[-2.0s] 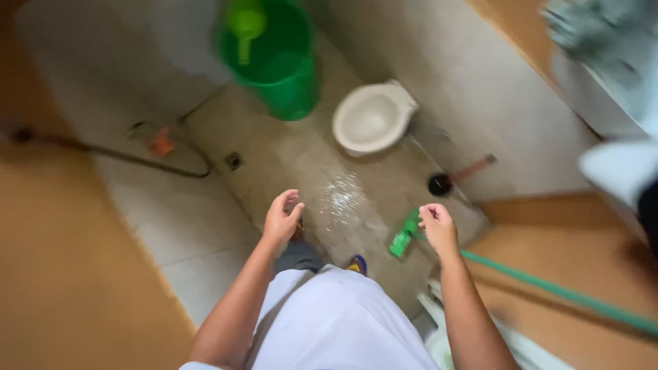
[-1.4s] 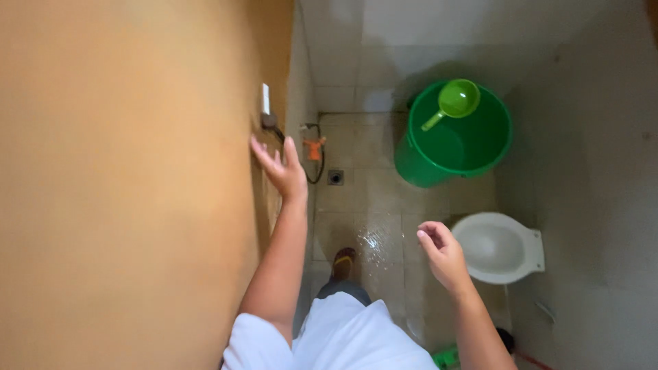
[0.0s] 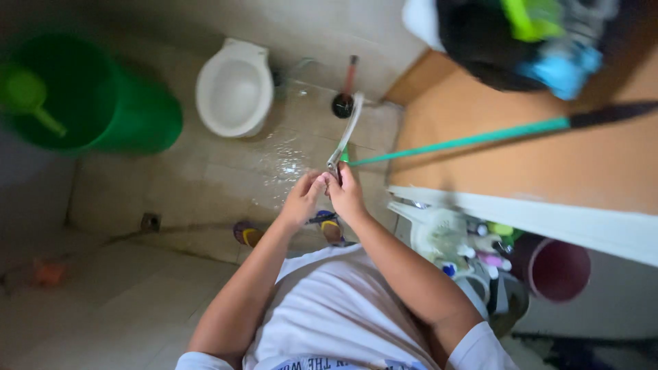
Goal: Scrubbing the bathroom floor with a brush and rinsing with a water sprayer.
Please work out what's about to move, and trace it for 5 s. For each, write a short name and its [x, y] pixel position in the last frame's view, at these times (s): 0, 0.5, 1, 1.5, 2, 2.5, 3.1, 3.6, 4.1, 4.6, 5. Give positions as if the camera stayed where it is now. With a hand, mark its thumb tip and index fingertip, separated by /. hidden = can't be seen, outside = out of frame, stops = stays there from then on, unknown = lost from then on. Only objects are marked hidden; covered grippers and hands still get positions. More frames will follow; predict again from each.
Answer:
metal handheld water sprayer with black hose: [333, 173] [340, 175] [315, 177] [303, 197] [301, 214] [281, 206] [256, 174] [215, 187] [243, 173] [240, 181] [231, 211]
left hand: [322, 180]/[324, 175] [328, 181]/[337, 180] [313, 181]/[314, 193] [303, 199]/[303, 207] [304, 220]/[303, 223] [287, 211]/[290, 212] [263, 174]/[269, 171] [238, 110]/[244, 110] [250, 147]/[269, 147] [243, 185]/[254, 184] [228, 213]/[239, 214]
right hand: [325, 173]/[330, 166] [331, 173]/[337, 174] [329, 172]/[320, 170] [349, 137]/[346, 134] [340, 144]/[336, 140] [330, 144]/[329, 139] [274, 156]/[265, 161] [223, 197]/[226, 197] [246, 174]/[247, 174] [286, 145]/[276, 150] [296, 151]/[295, 145]

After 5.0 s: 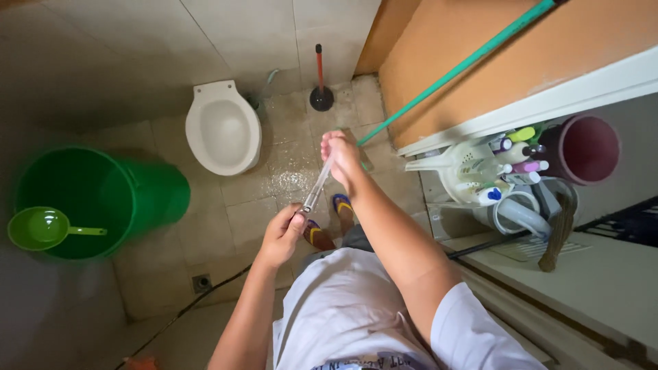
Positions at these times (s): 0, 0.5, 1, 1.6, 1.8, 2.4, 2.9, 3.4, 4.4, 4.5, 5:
metal handheld water sprayer with black hose: [302, 213] [321, 184] [326, 168] [309, 179] [285, 191] [276, 192] [271, 197] [276, 181] [279, 188] [277, 189] [271, 196]
green long-handled floor brush: [452, 76] [439, 88] [465, 101] [421, 141] [393, 167] [379, 163] [396, 192] [390, 174] [385, 149] [390, 169] [382, 157]
left hand: [302, 216]/[308, 214] [318, 188]/[323, 190] [323, 172]/[326, 180] [304, 182]/[310, 185] [281, 193]/[288, 198] [271, 195]/[277, 202] [267, 200]/[271, 211] [272, 186]/[280, 193] [275, 192]/[283, 195] [272, 193]/[280, 196] [266, 199]/[271, 207]
right hand: [329, 141]/[327, 136] [403, 109]/[394, 100] [472, 90]/[471, 90] [455, 182]/[455, 169] [409, 210]/[414, 206] [389, 213]/[393, 203] [415, 254]/[419, 255] [406, 227]/[411, 221] [404, 189]/[407, 190] [414, 219]/[417, 218] [396, 201]/[399, 198]

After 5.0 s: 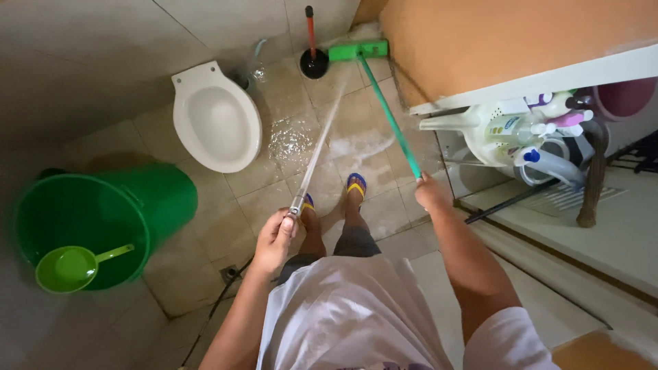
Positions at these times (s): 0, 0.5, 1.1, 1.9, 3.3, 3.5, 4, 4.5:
metal handheld water sprayer with black hose: [293, 214] [287, 223] [274, 219] [288, 221] [267, 223] [270, 218] [280, 221] [277, 226]
green long-handled floor brush: [394, 125] [406, 209] [375, 172] [388, 170] [379, 135] [384, 175] [403, 203] [390, 180]
left hand: [289, 221]/[296, 225] [282, 231]/[289, 229] [270, 225]/[278, 226] [284, 227]/[292, 230] [263, 232]/[274, 231] [266, 226]/[277, 225] [275, 226]/[285, 230] [273, 232]/[282, 236]
right hand: [421, 183]/[423, 177] [445, 268]/[447, 263] [403, 238]/[406, 236] [419, 239]/[420, 232] [406, 189]/[408, 188] [421, 244]/[425, 245] [447, 271]/[448, 267] [421, 247]/[425, 248]

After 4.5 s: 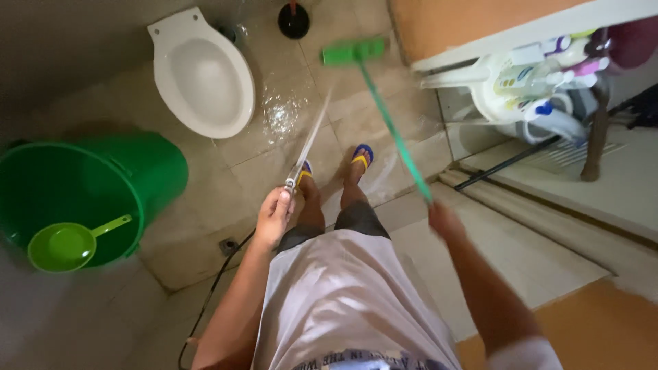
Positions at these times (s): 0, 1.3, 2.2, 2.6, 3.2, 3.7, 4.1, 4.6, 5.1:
metal handheld water sprayer with black hose: [289, 187] [276, 27] [275, 7] [292, 37] [346, 59] [401, 59] [423, 91] [441, 102] [459, 119]
green long-handled floor brush: [398, 139] [378, 212] [374, 132] [393, 162] [398, 217] [414, 203] [404, 233] [421, 188] [415, 190]
left hand: [285, 193]/[294, 198] [273, 25]/[266, 59] [272, 2]/[262, 39] [290, 34]/[289, 55] [346, 50]/[322, 79] [402, 49]/[390, 72] [428, 82]/[412, 102] [448, 92]/[430, 112] [467, 109]/[446, 129]
right hand: [430, 206]/[433, 207] [383, 276]/[387, 271] [368, 209]/[373, 203] [388, 230]/[389, 228] [381, 290]/[380, 286] [401, 256]/[400, 255] [386, 294]/[384, 291] [405, 243]/[399, 243] [395, 249]/[395, 247]

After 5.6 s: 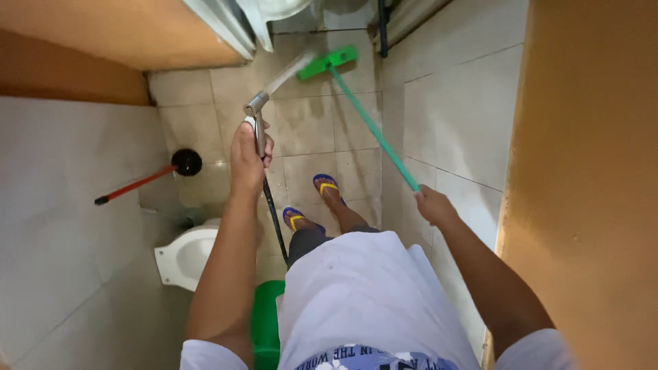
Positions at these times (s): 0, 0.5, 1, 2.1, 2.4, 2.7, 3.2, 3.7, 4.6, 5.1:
metal handheld water sprayer with black hose: [256, 121] [270, 119] [278, 128] [299, 165] [317, 187] [311, 191] [298, 178] [318, 194] [299, 191] [282, 171]
green long-handled floor brush: [378, 136] [391, 152] [388, 150] [384, 215] [378, 286] [382, 273] [379, 233] [375, 326] [374, 295] [372, 244]
left hand: [242, 124]/[267, 128] [256, 118]/[279, 125] [266, 127]/[286, 134] [289, 161]/[306, 169] [307, 187]/[320, 193] [304, 189]/[313, 195] [291, 174]/[301, 183] [313, 191]/[319, 200] [292, 188]/[303, 197] [274, 168]/[288, 174]
right hand: [417, 194]/[418, 195] [431, 226]/[434, 216] [413, 216]/[421, 209] [403, 290]/[405, 284] outside/[400, 366] [400, 364]/[407, 351] [390, 308]/[395, 300] outside outside [391, 336]/[398, 318]

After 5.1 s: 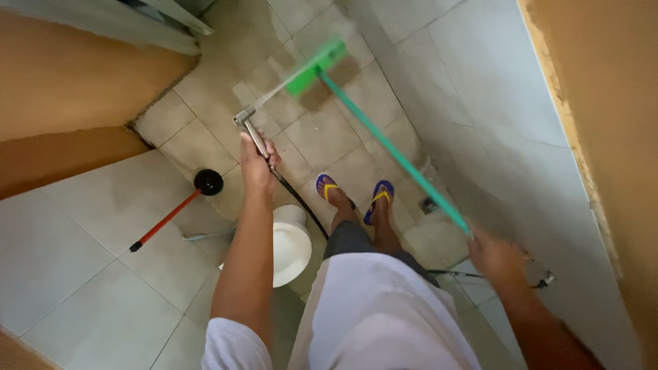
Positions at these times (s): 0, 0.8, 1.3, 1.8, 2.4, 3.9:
metal handheld water sprayer with black hose: [253, 134] [255, 170] [246, 195] [236, 218] [240, 244] [244, 195]
green long-handled floor brush: [401, 159] [426, 206] [379, 135] [375, 167] [330, 135] outside
left hand: [241, 134]/[262, 133] [243, 172]/[265, 170] [235, 198]/[255, 194] [231, 221]/[247, 221] [232, 247]/[249, 238] [244, 197]/[249, 189]
right hand: [469, 244]/[470, 222] [492, 294]/[499, 280] [445, 197]/[448, 190] [461, 228]/[459, 210] [428, 144]/[417, 125] outside

